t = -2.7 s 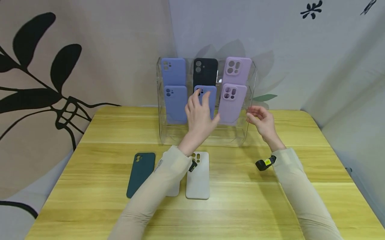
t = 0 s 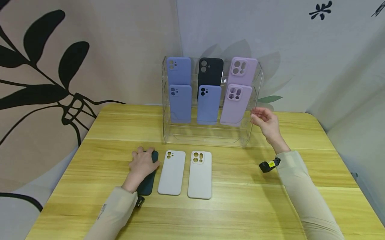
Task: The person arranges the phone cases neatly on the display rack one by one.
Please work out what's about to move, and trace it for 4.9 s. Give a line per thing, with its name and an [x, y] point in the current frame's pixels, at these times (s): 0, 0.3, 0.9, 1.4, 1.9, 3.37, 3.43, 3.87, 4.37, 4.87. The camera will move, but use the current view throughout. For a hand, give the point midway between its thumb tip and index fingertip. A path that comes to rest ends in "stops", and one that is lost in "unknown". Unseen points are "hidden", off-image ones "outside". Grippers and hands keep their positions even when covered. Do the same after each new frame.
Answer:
dark green phone case: [146, 173] [146, 171] [150, 163] [158, 154] [168, 145] [184, 115] [184, 115] [183, 118] [182, 122] [181, 123]
left hand: [153, 155] [153, 152] [157, 144] [165, 136] [175, 130] [190, 102] [190, 102] [188, 107] [186, 112] [186, 114]

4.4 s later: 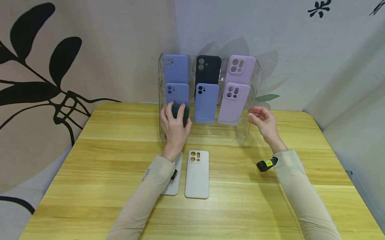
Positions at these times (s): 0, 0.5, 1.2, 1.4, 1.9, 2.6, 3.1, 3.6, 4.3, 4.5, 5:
left hand: [183, 111] [183, 112] [182, 113] [182, 114] [180, 116] [174, 130] [170, 140] [170, 153] [175, 158] stops

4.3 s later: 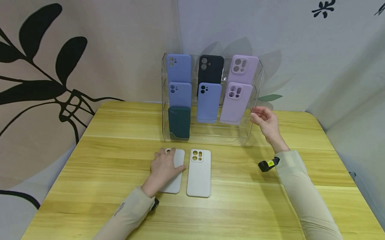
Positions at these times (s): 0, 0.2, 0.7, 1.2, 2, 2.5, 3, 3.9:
white phone case with small camera cutout: [172, 171] [172, 171] [172, 171] [174, 163] [185, 148] [196, 134] [207, 120] [212, 116]
left hand: [177, 157] [177, 157] [177, 158] [179, 150] [189, 138] [200, 128] [211, 114] [215, 107]

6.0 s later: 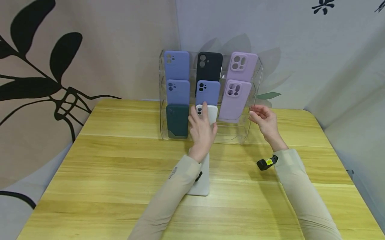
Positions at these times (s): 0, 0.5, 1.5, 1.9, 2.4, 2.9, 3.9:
white phone case with large camera cutout: [200, 177] [200, 177] [200, 177] [199, 172] [199, 172] [199, 172] [208, 157]
left hand: [206, 112] [204, 118] [198, 146] [198, 153] [198, 155] [199, 157] [208, 140]

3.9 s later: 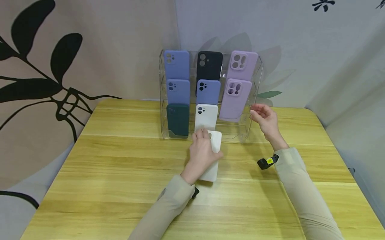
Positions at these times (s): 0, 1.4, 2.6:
white phone case with large camera cutout: [208, 156] [236, 111] hidden
left hand: [209, 140] [238, 102] unknown

